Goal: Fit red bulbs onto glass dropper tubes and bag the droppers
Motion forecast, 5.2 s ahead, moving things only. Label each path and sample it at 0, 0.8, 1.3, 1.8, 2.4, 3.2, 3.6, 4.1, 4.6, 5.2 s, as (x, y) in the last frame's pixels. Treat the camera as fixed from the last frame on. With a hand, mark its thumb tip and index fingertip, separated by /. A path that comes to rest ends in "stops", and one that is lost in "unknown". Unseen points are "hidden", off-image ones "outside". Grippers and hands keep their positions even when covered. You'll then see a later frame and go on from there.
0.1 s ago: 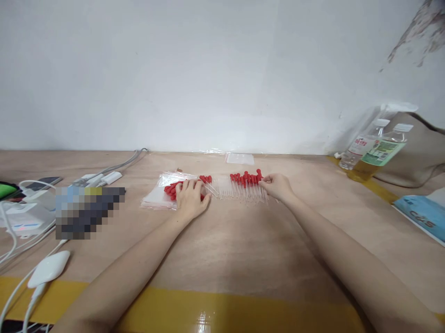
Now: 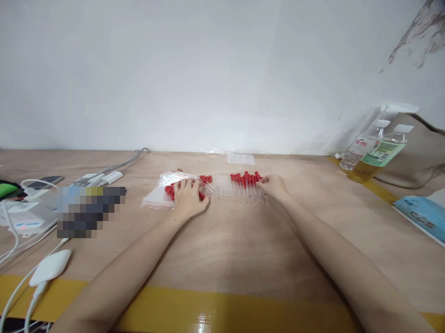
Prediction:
red rubber bulb: hidden (202, 182) (224, 201) (226, 201) (227, 203) (228, 213) (231, 210) (266, 181) stops
clear glass dropper tube: hidden (269, 186) (268, 186) (251, 189) (240, 206) (240, 214) (243, 212) (271, 188) (267, 194) (267, 194)
left hand: (207, 196)/(203, 186) (207, 183)/(209, 185) (228, 204)/(222, 202) (227, 203)/(231, 200) (229, 206)/(230, 205) (233, 217)/(234, 216) (231, 212)/(232, 206) (195, 203)/(195, 198) (196, 203)/(198, 201) (198, 190)/(200, 193)
right hand: (258, 183)/(259, 186) (269, 192)/(273, 197) (271, 191)/(268, 192) (255, 192)/(252, 188) (245, 210)/(240, 208) (244, 215)/(243, 219) (245, 210)/(247, 217) (268, 188)/(270, 189) (274, 193)/(274, 191) (275, 193)/(278, 198)

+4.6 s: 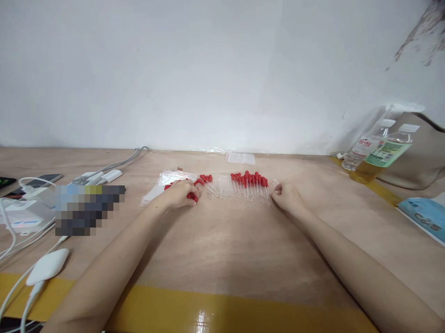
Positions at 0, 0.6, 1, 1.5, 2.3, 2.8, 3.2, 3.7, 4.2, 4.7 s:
red rubber bulb: hidden (193, 187) (224, 198) (226, 201) (228, 212) (228, 215) (229, 215) (266, 177) (270, 183) (270, 184)
clear glass dropper tube: hidden (275, 187) (271, 181) (242, 201) (241, 213) (240, 216) (240, 215) (274, 185) (275, 191) (272, 195)
left hand: (196, 203)/(198, 201) (198, 190)/(199, 192) (226, 201)/(222, 202) (231, 206)/(232, 200) (234, 214)/(236, 215) (235, 219)/(235, 218) (235, 218)/(235, 218) (203, 181)/(202, 180) (196, 188)/(196, 187) (192, 181)/(193, 183)
right hand: (274, 193)/(275, 191) (276, 193)/(279, 199) (273, 186)/(272, 188) (249, 206)/(241, 203) (248, 213)/(244, 214) (243, 214)/(246, 222) (242, 213)/(242, 224) (270, 186)/(272, 196) (274, 189)/(275, 195) (280, 189)/(284, 191)

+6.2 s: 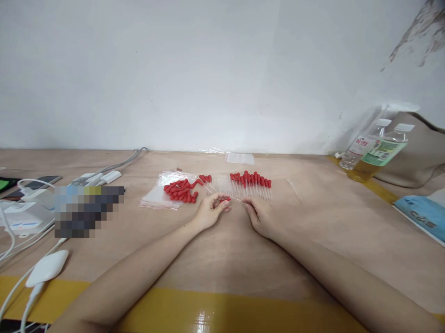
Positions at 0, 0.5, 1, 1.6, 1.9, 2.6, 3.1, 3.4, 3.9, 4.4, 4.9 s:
red rubber bulb: (225, 198) (225, 199) (226, 206) (228, 213) (228, 214) (272, 180) stops
clear glass dropper tube: (240, 201) (238, 201) (239, 209) (240, 214) (240, 217) (279, 187) (273, 193) stops
red rubber bulb: hidden hidden hidden hidden hidden hidden hidden (206, 183) (231, 208) (228, 202) (227, 202)
clear glass dropper tube: (293, 190) (293, 190) (293, 190) (293, 190) (293, 190) (292, 186) (292, 185) (291, 184) (287, 186) (292, 184) (241, 202)
left hand: (230, 202)/(228, 198) (230, 202)/(228, 201) (232, 209)/(232, 209) (234, 217)/(234, 214) (235, 219)/(236, 217) (199, 192)/(195, 193) (198, 185)/(200, 185) (211, 183)/(214, 180) (234, 211)/(231, 208) (230, 206)/(234, 201) (231, 206)/(232, 204)
right hand: (248, 205)/(242, 203) (247, 206)/(241, 204) (247, 210)/(241, 212) (245, 214)/(243, 221) (245, 215)/(246, 226) (281, 185)/(280, 193) (277, 191)/(275, 192) (289, 186)/(293, 185) (286, 190)/(292, 189) (292, 184)/(291, 185) (246, 206)/(240, 202)

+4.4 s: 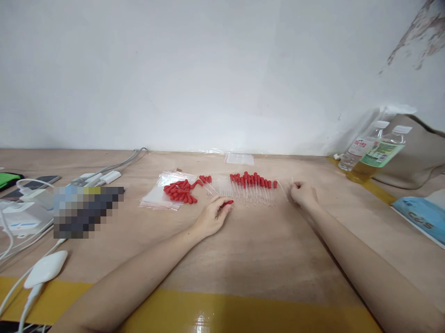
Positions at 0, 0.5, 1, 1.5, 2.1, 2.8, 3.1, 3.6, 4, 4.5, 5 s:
red rubber bulb: (228, 203) (228, 203) (229, 208) (231, 216) (263, 181) (277, 185) stops
clear glass dropper tube: (292, 185) (242, 203) (240, 210) (242, 217) (268, 189) (274, 196) stops
red rubber bulb: hidden hidden hidden hidden hidden hidden hidden (191, 196) (194, 188) (223, 199) (229, 203)
clear glass dropper tube: (285, 191) (285, 191) (285, 191) (285, 191) (290, 191) (294, 191) (283, 187) (261, 189) (245, 197) (244, 199) (243, 203)
left hand: (230, 207)/(234, 201) (231, 207)/(232, 204) (233, 210)/(236, 210) (236, 219)/(239, 218) (217, 202)/(215, 193) (189, 203)/(192, 198) (188, 204)/(192, 200) (197, 202)/(194, 201) (199, 186)/(199, 190) (228, 202)/(222, 201) (233, 206)/(234, 204)
right hand: (291, 185)/(290, 186) (247, 207)/(240, 203) (246, 211)/(238, 208) (246, 217)/(240, 218) (264, 188)/(260, 191) (292, 185)/(307, 184) (282, 188)/(291, 192) (263, 191)/(263, 192) (252, 202)/(245, 199) (249, 202)/(245, 202) (247, 207)/(241, 206)

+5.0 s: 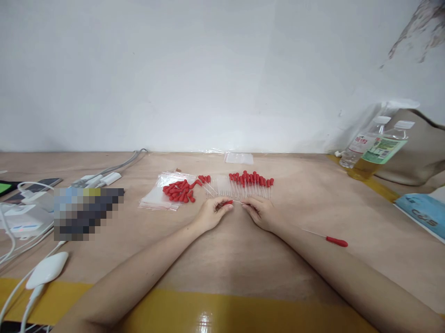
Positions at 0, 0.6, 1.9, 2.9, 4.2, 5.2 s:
red rubber bulb: (337, 241) hidden hidden (336, 253) (273, 180) hidden
clear glass dropper tube: (315, 234) hidden hidden (313, 240) (280, 188) hidden
red rubber bulb: (227, 203) (228, 211) (237, 188) hidden hidden hidden
clear glass dropper tube: (241, 203) (240, 211) (249, 193) hidden hidden hidden
left hand: (232, 206)/(233, 203) (233, 212)/(235, 214) (226, 205)/(227, 189) (225, 207)/(227, 195) (223, 208)/(226, 200) (221, 205)/(221, 200)
right hand: (246, 207)/(240, 205) (246, 212)/(241, 213) (254, 193)/(247, 192) (297, 232)/(296, 223) (283, 192)/(276, 193) (245, 188)/(243, 184)

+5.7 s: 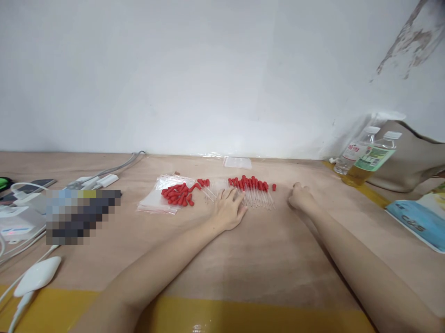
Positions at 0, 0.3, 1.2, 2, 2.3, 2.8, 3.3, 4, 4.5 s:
red rubber bulb: hidden hidden hidden hidden hidden hidden (195, 176) (227, 204) (224, 205)
clear glass dropper tube: hidden hidden hidden hidden hidden (247, 187) (243, 201) (240, 205) (238, 207)
left hand: (246, 207)/(246, 194) (254, 205)/(249, 191) (233, 206)/(235, 196) (205, 193)/(202, 187) (190, 191)/(190, 186) (192, 189)/(192, 189) (196, 182)/(197, 174) (226, 206)/(226, 205) (228, 209)/(229, 205)
right hand: (291, 196)/(293, 188) (273, 186)/(272, 180) (273, 188)/(274, 184) (240, 193)/(241, 193) (240, 193)/(241, 193) (248, 189)/(254, 198) (252, 206)/(246, 205) (247, 210)/(241, 208) (245, 212)/(240, 210)

